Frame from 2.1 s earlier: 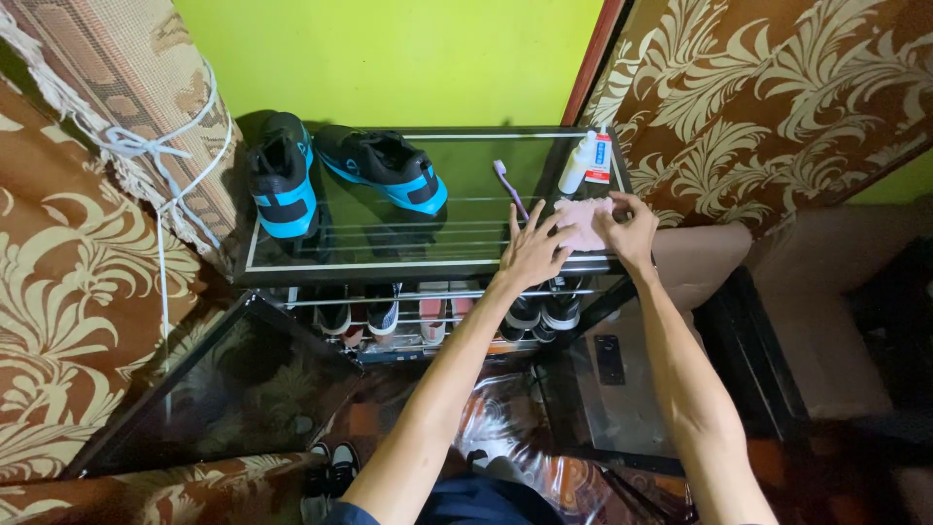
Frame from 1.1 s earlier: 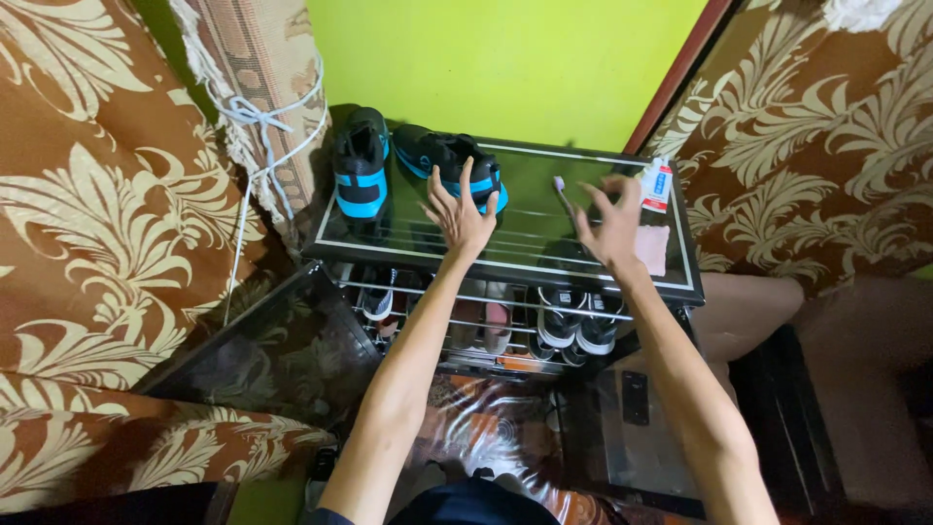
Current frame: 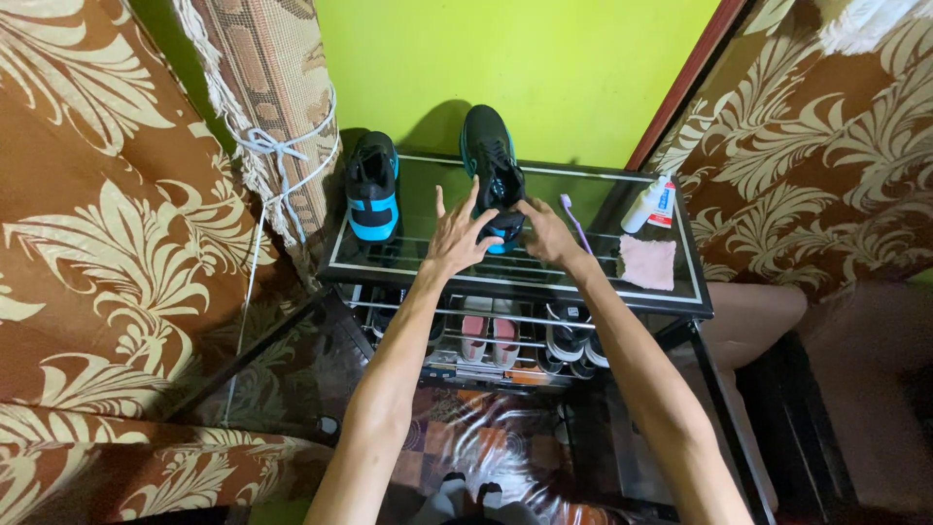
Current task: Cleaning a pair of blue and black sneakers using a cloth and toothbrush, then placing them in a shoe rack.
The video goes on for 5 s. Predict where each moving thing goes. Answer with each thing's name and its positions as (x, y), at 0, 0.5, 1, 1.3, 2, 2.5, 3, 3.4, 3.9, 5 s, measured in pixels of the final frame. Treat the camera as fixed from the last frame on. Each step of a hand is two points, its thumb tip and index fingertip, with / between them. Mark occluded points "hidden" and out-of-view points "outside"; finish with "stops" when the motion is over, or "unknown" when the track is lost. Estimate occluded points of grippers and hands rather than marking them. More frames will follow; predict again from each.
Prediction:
blue and black sneaker: (493, 172) (506, 172) (517, 206) (505, 236) (496, 313) (491, 358) (501, 374) (518, 345) (523, 318) (521, 320)
left hand: (503, 237)/(495, 211) (507, 253)/(501, 230) (521, 304)/(514, 276) (510, 335)/(505, 314) (475, 399)/(485, 383) (477, 444)/(483, 430) (491, 447)/(496, 431) (510, 408)/(511, 388) (515, 367)/(515, 347) (508, 367)/(508, 343)
right hand: (522, 238)/(514, 209) (524, 258)/(521, 230) (538, 305)/(541, 284) (534, 336)/(533, 322) (506, 395)/(506, 392) (497, 433)/(500, 401) (518, 461)/(509, 430) (523, 414)/(521, 392) (523, 377)/(528, 355) (521, 375)/(528, 345)

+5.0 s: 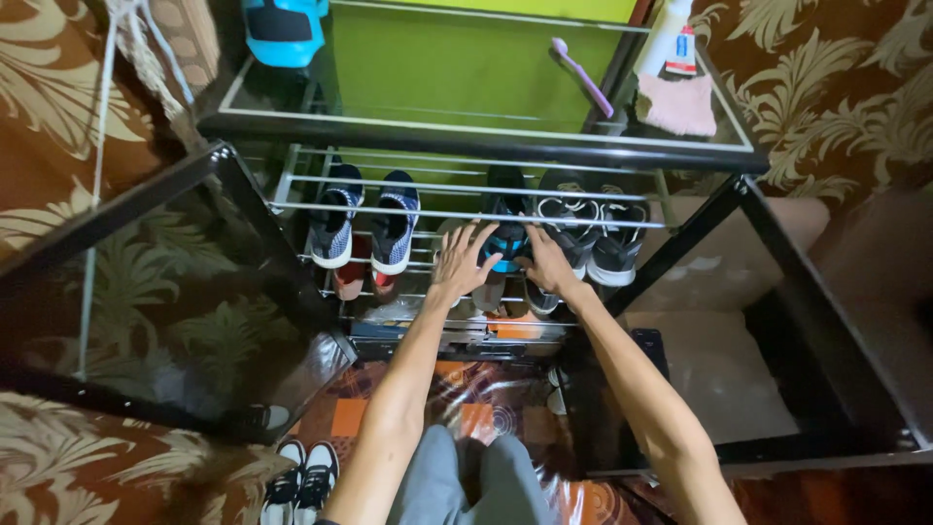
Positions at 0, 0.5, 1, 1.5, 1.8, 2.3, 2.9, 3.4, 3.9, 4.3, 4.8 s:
blue and black sneaker: (286, 26) (286, 26) (286, 26) (286, 26) (296, 11) (298, 21) (443, 6) (483, 45) stops
left hand: (499, 254)/(495, 223) (441, 245)/(448, 227) (356, 120)/(355, 103) outside outside outside outside outside outside outside outside
right hand: (517, 261)/(523, 220) (528, 236)/(518, 229) (504, 119)/(479, 105) outside outside outside outside outside outside outside outside

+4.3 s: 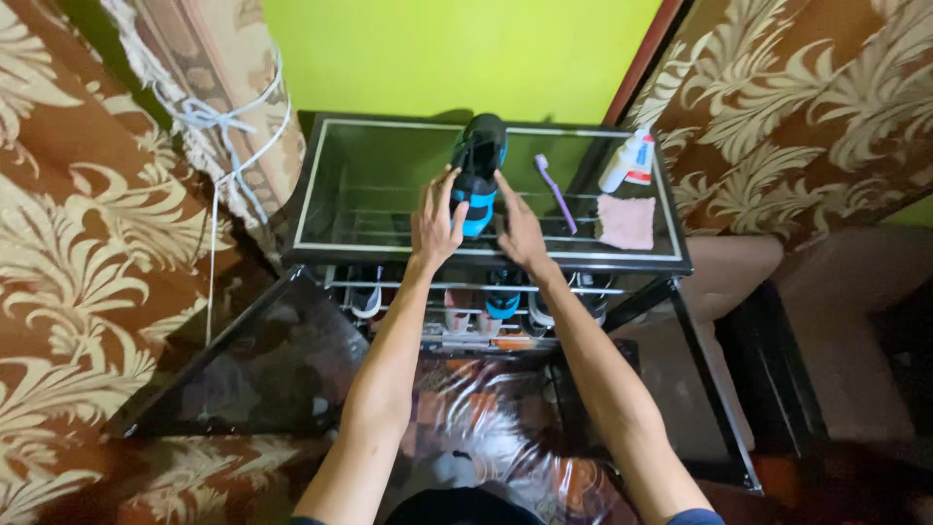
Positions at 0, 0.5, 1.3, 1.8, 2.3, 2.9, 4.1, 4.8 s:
blue and black sneaker: (478, 172) (479, 171) (477, 175) (475, 177) (476, 178) (458, 168) stops
purple toothbrush: (557, 194) (557, 194) (557, 194) (554, 188) (554, 184) (519, 200) (504, 220) (506, 216)
right hand: (498, 220)/(498, 171) (493, 218)/(497, 167) (495, 224)/(497, 171) (543, 215)/(556, 189) (556, 202)/(556, 190) (532, 217)/(515, 197) (524, 232)/(504, 224) (531, 228)/(505, 211)

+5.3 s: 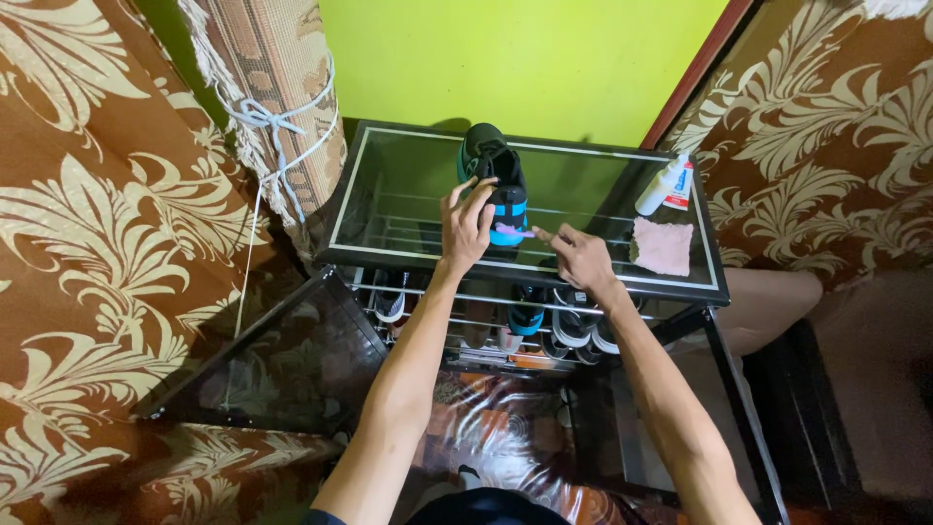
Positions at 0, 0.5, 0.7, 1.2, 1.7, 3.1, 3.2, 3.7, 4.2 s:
blue and black sneaker: (494, 184) (497, 182) (495, 179) (494, 174) (517, 194) (507, 183) stops
purple toothbrush: (532, 235) (528, 268) (535, 268) (588, 215) (611, 240) stops
small white spray bottle: (660, 187) (660, 187) (660, 187) (660, 187) (666, 184) (576, 233) (581, 222) (593, 204) (605, 210)
left hand: (496, 203)/(499, 185) (505, 194)/(499, 190) (501, 190)/(493, 189) (468, 189)/(465, 193) (499, 207)/(499, 194) (474, 183)/(444, 157) (477, 186)/(448, 159) (477, 187)/(456, 173) (478, 183)/(453, 171)
right hand: (555, 247)/(553, 252) (553, 252)/(549, 254) (564, 247)/(563, 252) (592, 233)/(593, 221) (640, 185)/(680, 179) (557, 185)/(548, 222) (572, 168)/(553, 214) (622, 156)/(587, 182) (642, 159)/(595, 190)

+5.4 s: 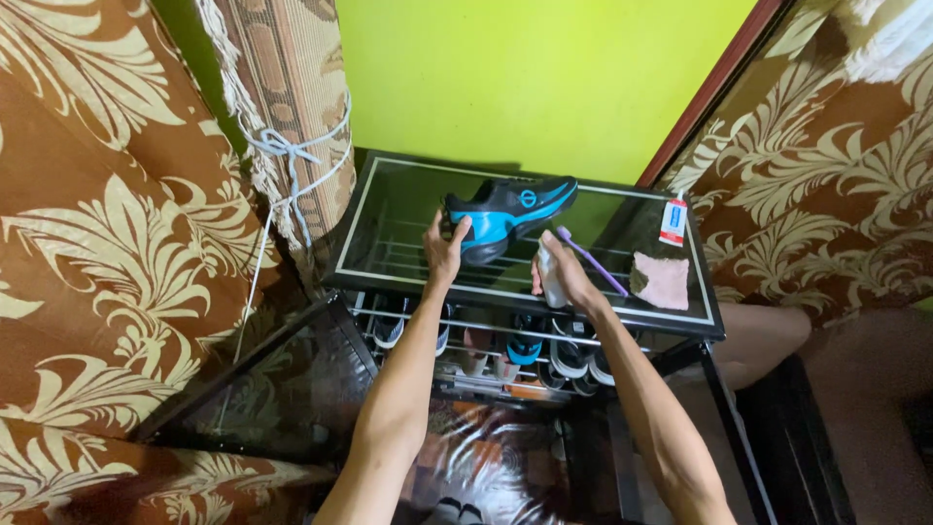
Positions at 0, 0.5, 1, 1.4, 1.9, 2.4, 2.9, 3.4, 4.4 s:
small white spray bottle: (550, 274) (562, 263) (554, 266) (547, 258) (551, 254) (543, 257) (567, 259) (594, 246) (630, 223)
right hand: (546, 233)/(532, 272) (574, 213)/(548, 251) (563, 220)/(540, 256) (551, 213)/(531, 250) (561, 205)/(536, 242) (544, 219)/(530, 250) (569, 213)/(558, 243) (593, 200)/(584, 233) (604, 223)/(643, 207)

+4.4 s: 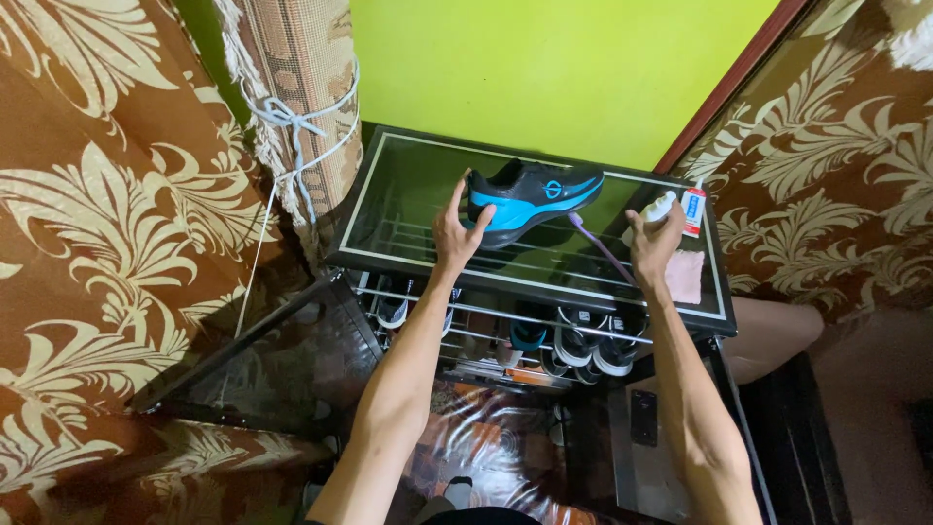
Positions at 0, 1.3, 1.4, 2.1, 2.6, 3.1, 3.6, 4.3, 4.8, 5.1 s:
blue and black sneaker: (531, 200) (515, 194) (511, 191) (504, 191) (507, 196) (497, 182) (498, 187) (504, 194) stops
purple toothbrush: (602, 248) (571, 236) (556, 242) (523, 236) (545, 222) (539, 223) (566, 204) (569, 211) (577, 204) (576, 205)
small white spray bottle: (653, 213) (636, 224) stops
left hand: (496, 205)/(465, 176) (479, 200)/(458, 166) (474, 200)/(452, 167) (464, 208)/(444, 173) (475, 218)/(455, 177) (484, 216)/(431, 169) (481, 219)/(435, 170) (483, 227)/(444, 172) stops
right hand: (624, 211)/(667, 195) (578, 250)/(562, 232) (564, 260)/(546, 239) (533, 251)/(517, 244) (555, 240)/(541, 227) (545, 238)/(533, 229) (569, 225)/(563, 211) (572, 231)/(567, 228) (578, 222)/(572, 212) (575, 221)/(569, 208)

